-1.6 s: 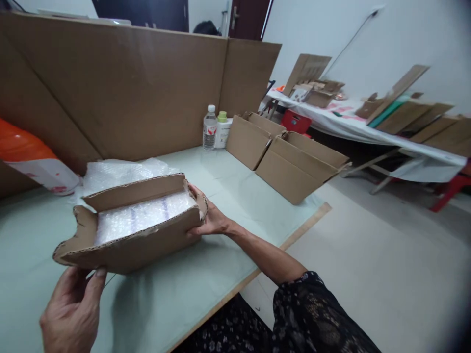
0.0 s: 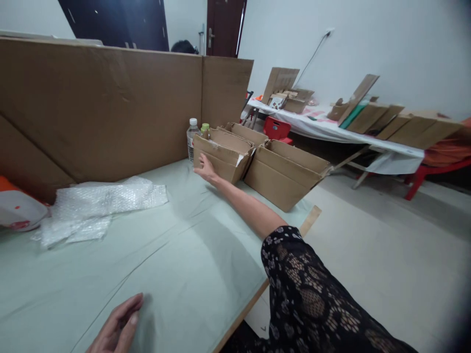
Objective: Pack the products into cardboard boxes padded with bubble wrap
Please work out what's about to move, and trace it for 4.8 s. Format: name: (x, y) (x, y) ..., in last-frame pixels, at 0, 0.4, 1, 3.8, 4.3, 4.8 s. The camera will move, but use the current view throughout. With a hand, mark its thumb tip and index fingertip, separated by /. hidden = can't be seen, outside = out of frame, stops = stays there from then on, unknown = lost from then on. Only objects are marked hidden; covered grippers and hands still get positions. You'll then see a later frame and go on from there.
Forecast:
right hand: (189, 170)/(196, 152) (191, 193)/(187, 186) (91, 265)/(78, 259) (143, 188)/(143, 187) (143, 188)/(142, 186) (135, 195)/(139, 192)

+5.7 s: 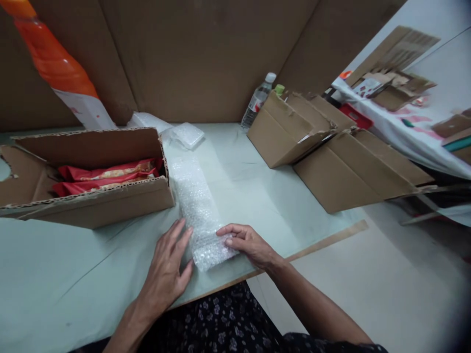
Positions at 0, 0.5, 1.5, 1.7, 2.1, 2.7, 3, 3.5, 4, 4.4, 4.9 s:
cardboard box with red snack bags: (92, 181) (92, 181) (92, 181) (92, 181) (92, 181) (92, 181) (92, 181) (92, 181) (92, 181) (92, 181) (105, 182)
bubble wrap strip: (197, 211) (195, 196) (197, 209) (196, 214) (195, 218) (195, 230) (191, 232) (189, 247) (193, 250) (192, 243) (188, 130)
left hand: (185, 256)/(194, 230) (192, 222)/(187, 210) (195, 234)/(194, 222) (199, 245)/(201, 232) (195, 239)/(194, 226) (189, 239)/(188, 227) (178, 244)/(165, 228) (182, 250)/(164, 229) (183, 248)/(178, 238) (169, 250)/(167, 240) (99, 218)/(98, 208)
right hand: (222, 241)/(217, 235) (233, 234)/(228, 217) (219, 239)/(212, 233) (215, 240)/(207, 235) (215, 245)/(208, 235) (210, 248)/(204, 234) (205, 238)/(200, 228) (204, 252)/(199, 242) (204, 256)/(201, 241) (207, 239)/(207, 229) (202, 141)/(209, 119)

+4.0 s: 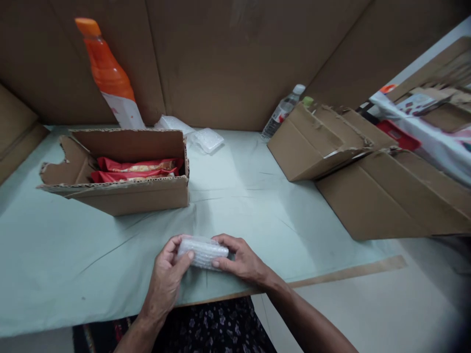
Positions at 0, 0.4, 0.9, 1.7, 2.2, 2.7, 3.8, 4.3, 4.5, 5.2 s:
cardboard box with red snack bags: (124, 175) (124, 175) (127, 174) (111, 175) (102, 173) (93, 171) (121, 191) (143, 213) (177, 217) (405, 233)
bubble wrap strip: (202, 252) (202, 245) (215, 136) (167, 178) (166, 182) (167, 181) (186, 200) (193, 218) (193, 216) hidden
left hand: (192, 248)/(188, 238) (179, 247)/(178, 237) (124, 206)/(126, 197) (123, 214)/(129, 210) (124, 215)/(129, 210) (119, 221)/(113, 211) (110, 224)/(97, 218) unknown
right hand: (212, 261)/(210, 245) (217, 243)/(217, 234) (227, 146)/(236, 126) (173, 168)/(170, 177) (177, 177)/(177, 184) (173, 176)/(173, 182) (198, 221)/(198, 200) (204, 245)/(209, 183) (205, 241)/(211, 177) (361, 262)/(423, 258)

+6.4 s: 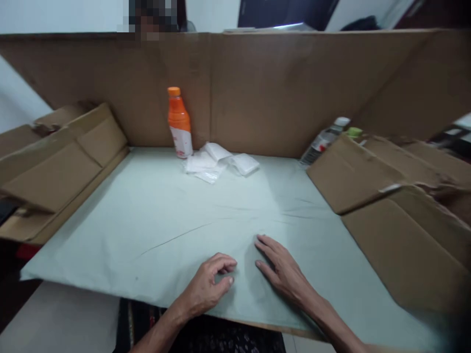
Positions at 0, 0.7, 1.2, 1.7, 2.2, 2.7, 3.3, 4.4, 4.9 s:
cardboard box with blue and white snack bags: (43, 175) (43, 175) (38, 170) (34, 184) (115, 222) (112, 222) (209, 184) (205, 184) (209, 181)
bubble wrap strip: (204, 168) (204, 168) (204, 168) (204, 168) (204, 168) (204, 168) hidden (252, 163) (253, 164)
left hand: (230, 280)/(239, 268) (116, 225)/(120, 217) (20, 167)/outside outside (73, 274)/(61, 259) (124, 251)/(112, 230) (196, 209)/(184, 196) (193, 210)/(185, 205) (194, 210)/(186, 204)
right hand: (259, 259)/(253, 243) (171, 228)/(166, 217) (174, 227)/(167, 217) (174, 226)/(168, 217) (179, 206)/(175, 205) (183, 212)/(181, 219) (250, 195)/(243, 200) (245, 181)/(244, 174) (249, 177)/(254, 163)

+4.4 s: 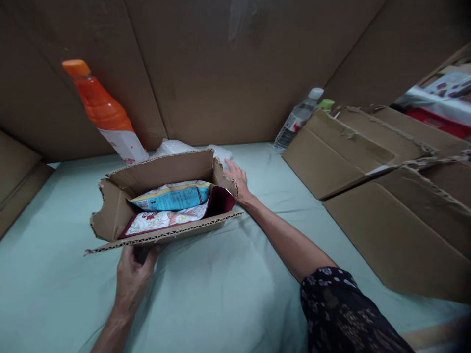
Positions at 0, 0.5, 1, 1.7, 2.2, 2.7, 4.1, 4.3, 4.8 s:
cardboard box with blue and white snack bags: (166, 203) (167, 202) (167, 209) (162, 216) stops
bubble wrap strip: (223, 157) (224, 159) (232, 177) (218, 251) (209, 258) (218, 260) (202, 263) stops
left hand: (156, 243)/(146, 235) (157, 244)/(146, 236) (154, 246)/(146, 240) (132, 256)/(122, 238) (186, 281)/(188, 269) (190, 287)/(191, 275) (180, 279)/(187, 279) (182, 283)/(190, 284) (184, 284)/(190, 281)
right hand: (219, 180)/(216, 173) (223, 176)/(226, 157) (233, 190)/(230, 179) (207, 296)/(201, 290) (206, 324)/(193, 309) (200, 318)/(191, 303) (206, 291)/(195, 270) (205, 291)/(198, 258) (206, 289)/(194, 269)

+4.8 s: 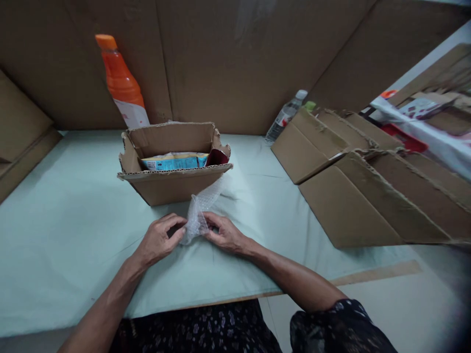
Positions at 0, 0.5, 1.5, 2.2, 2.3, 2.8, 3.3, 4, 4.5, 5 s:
bubble wrap strip: (199, 214) (197, 214) (197, 213) (209, 248) (209, 248) (218, 253) (188, 228) (189, 229) (189, 230) (193, 270)
left hand: (183, 227)/(188, 227) (183, 228)/(187, 227) (184, 226)/(189, 229) (139, 240)/(135, 220) (146, 232)/(139, 215) (189, 226)/(177, 200) (156, 239)/(152, 242) (165, 238)/(169, 231) (136, 247)/(133, 235) (136, 230)/(147, 219)
right hand: (201, 232)/(192, 219) (202, 232)/(191, 220) (195, 227)/(195, 223) (241, 224)/(237, 215) (247, 213)/(239, 208) (231, 246)/(223, 229) (231, 217)/(217, 210) (203, 234)/(195, 223) (231, 213)/(229, 211) (234, 292)/(216, 268)

